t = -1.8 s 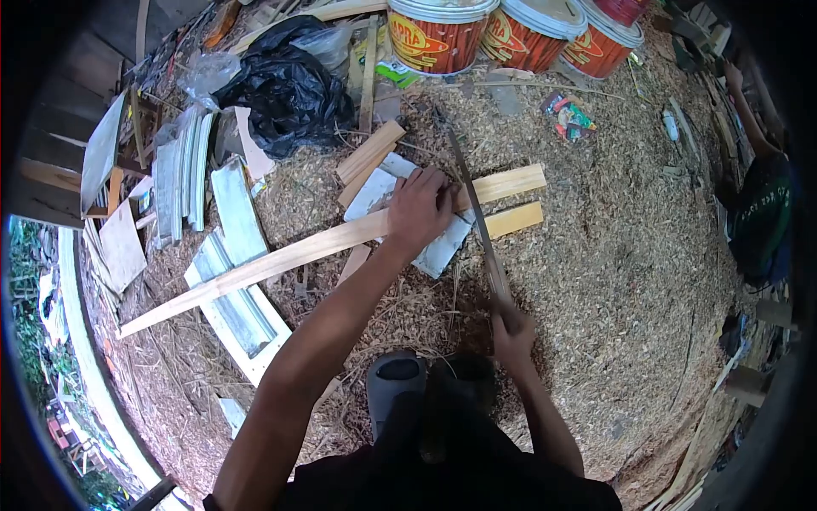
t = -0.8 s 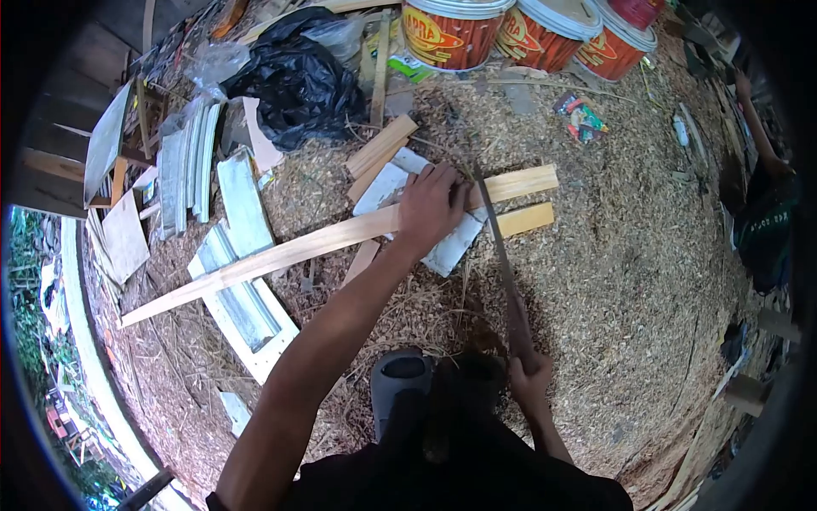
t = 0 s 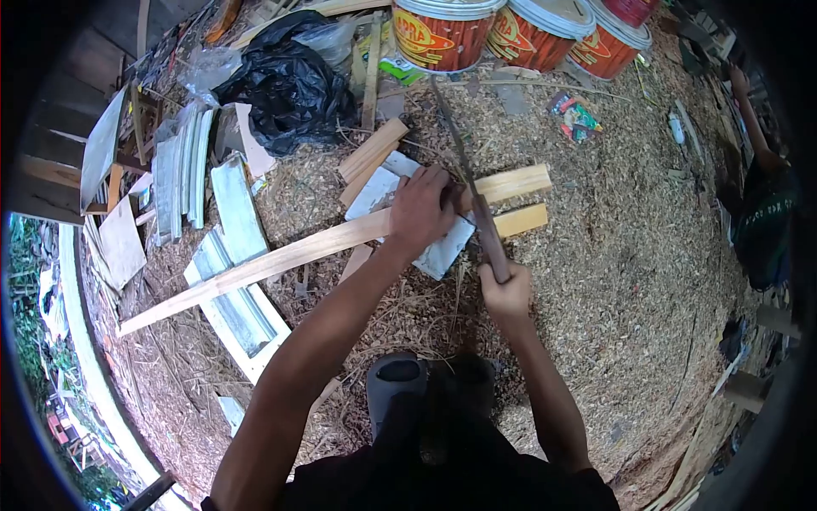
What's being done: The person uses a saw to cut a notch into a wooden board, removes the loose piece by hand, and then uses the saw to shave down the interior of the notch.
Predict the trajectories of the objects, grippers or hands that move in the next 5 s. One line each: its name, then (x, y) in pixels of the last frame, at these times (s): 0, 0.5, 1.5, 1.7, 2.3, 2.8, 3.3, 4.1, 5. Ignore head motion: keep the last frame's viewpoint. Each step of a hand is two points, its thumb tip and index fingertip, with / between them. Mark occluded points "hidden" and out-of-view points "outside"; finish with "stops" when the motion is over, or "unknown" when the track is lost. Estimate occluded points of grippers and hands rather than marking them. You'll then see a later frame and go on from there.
hand saw with wooden handle: (474, 192) (480, 209) (492, 253) (471, 185) (475, 196) (474, 189) (483, 217) (483, 223) (472, 185)
right hand: (483, 265)/(492, 286) (491, 281)/(498, 299) (500, 330)/(503, 339) (482, 256)/(490, 274) (480, 263)/(488, 280) (481, 262)/(488, 277) (489, 296)/(493, 307) (488, 296)/(491, 307) (481, 259)/(489, 274)

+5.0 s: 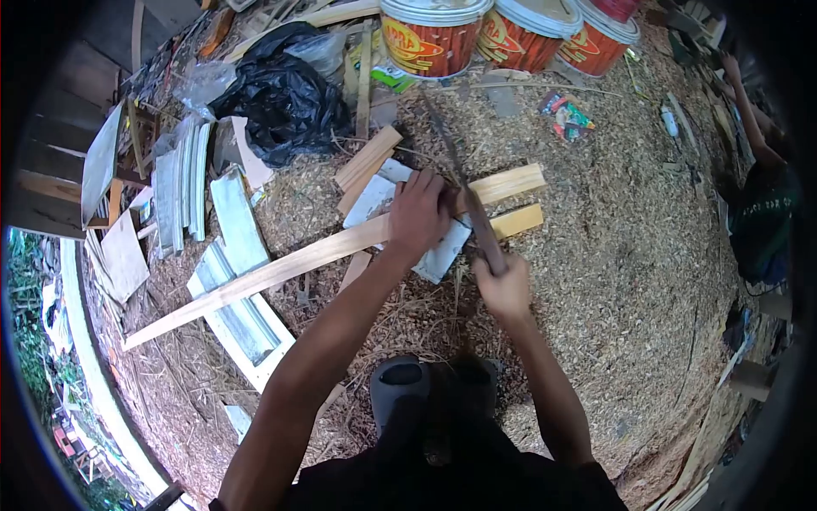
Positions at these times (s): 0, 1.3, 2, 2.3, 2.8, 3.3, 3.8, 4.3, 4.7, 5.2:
hand saw with wooden handle: (466, 189) (478, 219) (496, 273) (468, 192) (470, 193) (469, 195) (474, 203) (490, 251) (493, 262) (480, 226)
right hand: (477, 262)/(486, 276) (489, 294)/(496, 308) (500, 343)/(503, 350) (481, 270)/(489, 286) (479, 266)/(486, 280) (476, 264)/(484, 276) (483, 275)/(491, 289) (498, 328)/(503, 338) (499, 346)/(503, 353) (491, 304)/(497, 316)

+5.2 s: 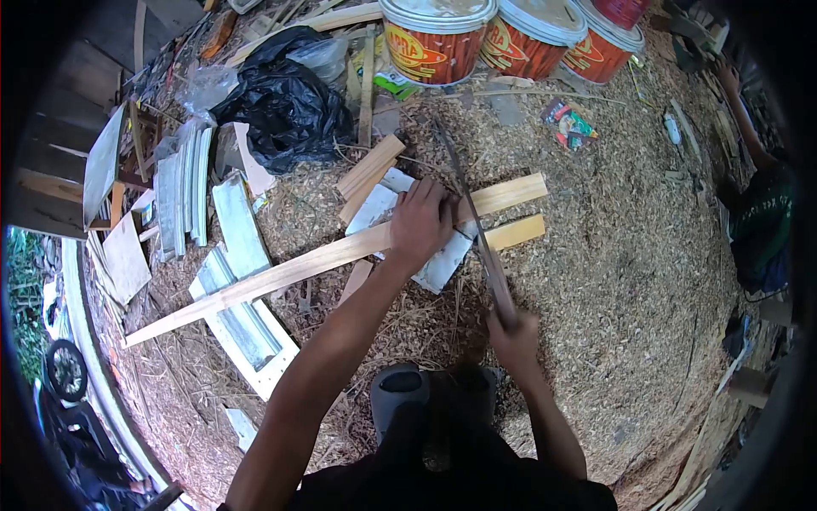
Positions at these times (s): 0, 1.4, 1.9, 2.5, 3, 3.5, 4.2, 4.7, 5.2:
hand saw with wooden handle: (481, 236) (493, 269) (499, 276) (495, 265) (501, 282) (500, 285) (499, 282) (503, 291) (490, 259)
right hand: (491, 315)/(497, 326) (498, 345)/(499, 353) (505, 358)/(510, 369) (505, 351)/(508, 363) (507, 361)/(511, 372) (504, 362)/(508, 369) (504, 359)/(508, 366) (506, 371)/(508, 376) (501, 343)/(501, 339)

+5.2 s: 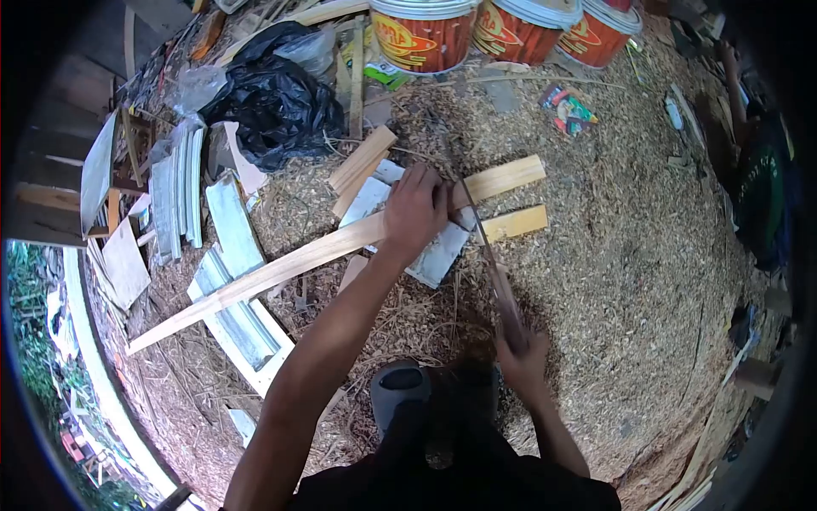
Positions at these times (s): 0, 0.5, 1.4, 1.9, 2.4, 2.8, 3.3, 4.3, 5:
hand saw with wooden handle: (489, 250) (483, 234) (469, 197) (465, 193) (489, 229) (497, 259) (494, 249) (489, 243) (494, 255)
left hand: (442, 183)/(433, 183) (444, 186)/(434, 186) (437, 174)/(430, 174) (436, 173)/(429, 173) (459, 224)/(451, 200) (438, 188)/(425, 166) (439, 189)/(415, 157) stops
right hand: (501, 338)/(502, 334) (495, 310)/(503, 318) (481, 270)/(491, 283) (479, 262)/(489, 280) (504, 308)/(510, 322) (509, 345)/(513, 356) (503, 329)/(507, 344) (499, 331)/(504, 345) (501, 342)/(506, 352)

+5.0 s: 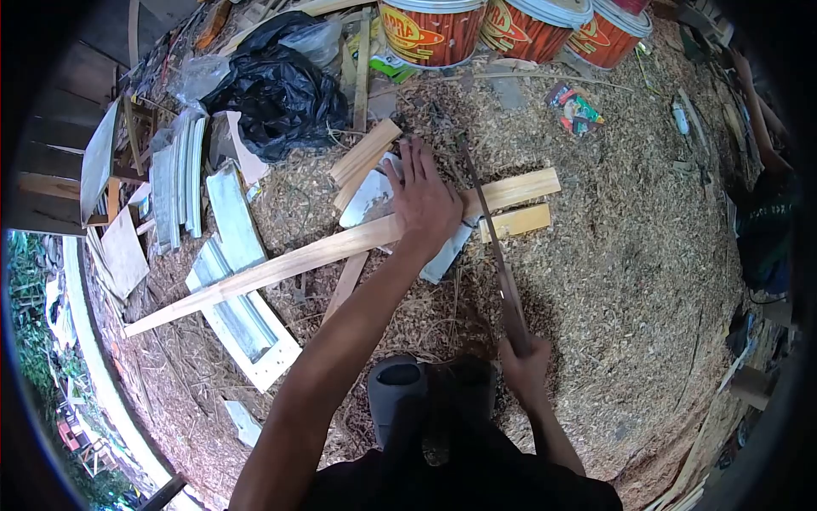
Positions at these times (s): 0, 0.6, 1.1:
hand saw with wooden handle: (497, 253) (486, 218) (498, 255)
right hand: (501, 341)/(505, 351) (493, 297)/(496, 310) (504, 337)/(509, 347)

